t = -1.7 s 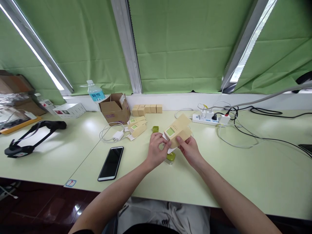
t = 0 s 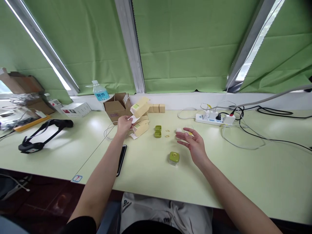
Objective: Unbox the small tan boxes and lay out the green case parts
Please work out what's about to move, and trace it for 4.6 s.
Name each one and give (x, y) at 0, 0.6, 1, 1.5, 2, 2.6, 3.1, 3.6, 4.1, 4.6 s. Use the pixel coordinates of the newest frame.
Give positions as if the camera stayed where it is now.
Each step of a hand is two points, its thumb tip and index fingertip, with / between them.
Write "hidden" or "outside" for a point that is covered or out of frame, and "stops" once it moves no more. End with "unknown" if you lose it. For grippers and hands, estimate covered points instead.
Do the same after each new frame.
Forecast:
tan paper box with green label: (140, 108) (140, 118) stops
green case lid: (174, 157) (174, 157) (175, 157) (173, 139) (169, 136) (162, 135) (163, 136) (164, 136) (165, 141) (168, 139)
clear plastic case base: (174, 162) (174, 162) (174, 162) (174, 143) (177, 141) (190, 143) (191, 141) (193, 140) stops
small pinkish-white insert: hidden hidden hidden hidden hidden (165, 137) (166, 139) (167, 139) (170, 142) (170, 143)
left hand: (134, 119)/(134, 119) (132, 121)/(129, 121) (175, 164)/(179, 150) (175, 142)/(175, 136) (165, 132)/(168, 133) (159, 131)/(162, 132) (161, 132)/(163, 133) (161, 132)/(164, 133) (167, 141)/(168, 144) (169, 140)/(170, 133)
right hand: (184, 131)/(184, 130) (181, 133)/(181, 132) (183, 144)/(179, 144) (173, 146)/(171, 135) (171, 146)/(173, 138) (190, 149)/(192, 140) (188, 148)/(195, 139) (192, 142)/(197, 134) (174, 146)/(165, 142) (174, 144)/(170, 142)

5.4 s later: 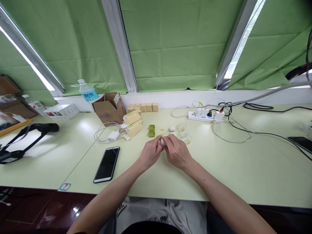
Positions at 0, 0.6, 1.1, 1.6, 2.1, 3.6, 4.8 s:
green case lid: (160, 140) (158, 138) (157, 136) (157, 136) (158, 137) (163, 143) (147, 134)
small pinkish-white insert: (163, 142) (165, 139) (173, 136) (174, 141) (173, 140) hidden hidden
small gold ring: hidden hidden (158, 136) (159, 136) (160, 137) (165, 141) (160, 137)
left hand: (161, 142)/(166, 143) (164, 141)/(166, 138) (160, 139)/(158, 131) (161, 140)/(159, 131) (162, 141)/(161, 132) (168, 150)/(169, 138) (150, 140)/(150, 131)
right hand: (167, 144)/(162, 140) (166, 142)/(163, 137) (176, 138)/(174, 134) (176, 143)/(175, 140) (176, 141)/(173, 137) (168, 141)/(165, 144) (168, 138)/(165, 142)

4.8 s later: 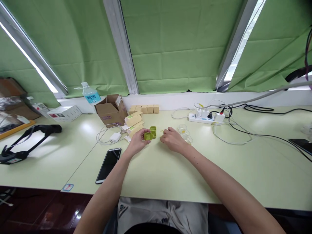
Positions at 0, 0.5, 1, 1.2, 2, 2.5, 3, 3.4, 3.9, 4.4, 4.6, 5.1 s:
green case lid: (148, 136) (152, 141) stops
tan paper box with green label: (156, 109) (156, 109) (156, 109) (156, 109) (157, 109) (157, 109) (157, 109) (175, 127) (168, 145) (165, 148) (169, 145) (171, 143)
left hand: (151, 142)/(151, 133) (154, 146)/(153, 138) (153, 146)/(153, 140) (153, 146)/(153, 140) (157, 114)/(157, 106) (158, 114)/(158, 107) (159, 113)/(159, 106) (170, 123)/(164, 116) (163, 145)/(162, 133) (155, 146)/(160, 136) (150, 140)/(158, 137) (158, 143)/(160, 145)
right hand: (169, 139)/(166, 144) (163, 142)/(166, 142) (165, 142)/(167, 141) (170, 142)/(171, 141) (187, 143)/(185, 142) (188, 143)/(185, 141) (187, 144)/(184, 142) (172, 140)/(180, 121) (164, 150)/(163, 138) (163, 152)/(163, 141) (166, 151)/(167, 138) (166, 149)/(169, 135)

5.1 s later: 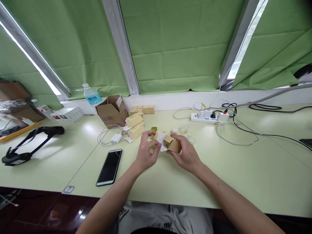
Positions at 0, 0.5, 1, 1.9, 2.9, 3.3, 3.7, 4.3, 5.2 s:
tan paper box with green label: (173, 145) (171, 148) (173, 145) (181, 134) (181, 129) (181, 130) (177, 132) (180, 130) (183, 128)
green case lid: hidden hidden (156, 139) (171, 161) stops
clear plastic case base: hidden hidden (161, 141) (171, 166) stops
left hand: (159, 144)/(161, 146) (163, 146)/(164, 145) (151, 137)/(150, 139) (170, 159)/(172, 160) (175, 144)/(174, 128) (175, 144)/(174, 128) (176, 144)/(173, 131) (175, 143)/(173, 132) (166, 143)/(175, 138)
right hand: (168, 151)/(171, 136) (166, 153)/(167, 140) (169, 149)/(171, 136) (184, 134)/(183, 127) (187, 132)/(177, 126) (186, 133)/(179, 129) (181, 139)/(179, 130) (183, 135)/(179, 131) (187, 132)/(181, 131)

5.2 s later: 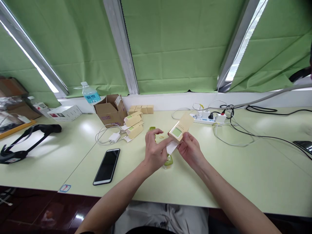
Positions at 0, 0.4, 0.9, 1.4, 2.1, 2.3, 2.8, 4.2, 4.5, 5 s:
tan paper box with green label: (181, 129) (181, 129) (180, 131) (179, 132) (163, 132) (135, 133) (135, 142) stops
green case lid: (168, 161) (168, 161) (168, 161) (168, 161) (168, 161) (168, 161) (168, 161) (167, 150) (163, 144) (159, 137)
clear plastic case base: (168, 166) (168, 166) (168, 166) (168, 166) (168, 166) (168, 166) (168, 166) (168, 156) (170, 154) (181, 118)
left hand: (164, 143)/(173, 138) (167, 142)/(170, 136) (176, 144)/(173, 147) (173, 142)/(171, 148) (157, 133)/(153, 137) (132, 135)/(130, 133) (127, 140)/(124, 137) (167, 157)/(171, 147) (164, 147)/(166, 139) (160, 140)/(159, 133)
right hand: (184, 132)/(178, 131) (184, 131)/(179, 133) (182, 133)/(182, 131) (181, 134)/(180, 131) (175, 139)/(173, 132) (177, 136)/(175, 131) (171, 143)/(170, 139) (168, 161)/(168, 150) (169, 160)/(169, 150) (181, 122)/(181, 115)

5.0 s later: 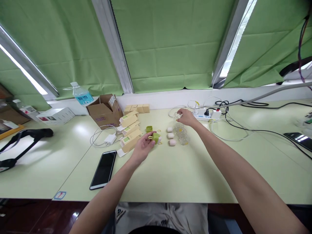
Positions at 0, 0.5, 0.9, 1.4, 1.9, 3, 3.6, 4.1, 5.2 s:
green case lid: (156, 137) (156, 138) (157, 137) (155, 138) (157, 147) hidden (160, 144) stops
small pinkish-white insert: (159, 140) (160, 140) (160, 140) (159, 139) (161, 147) (162, 147) (170, 136) (169, 122) (170, 126)
left hand: (157, 140)/(156, 133) (158, 141)/(158, 133) (157, 140)/(157, 133) (154, 139)/(157, 134) (158, 139)/(163, 144) (160, 144)/(165, 142) (164, 146)/(164, 141) (163, 147)/(161, 139) (164, 148)/(162, 138)
right hand: (177, 120)/(177, 114) (175, 118)/(176, 115) (174, 118)/(176, 115) (175, 118)/(174, 114) (165, 150)/(157, 143) (164, 150)/(158, 143) (169, 138)/(170, 134) (168, 123)/(168, 121) (167, 126)/(165, 126)

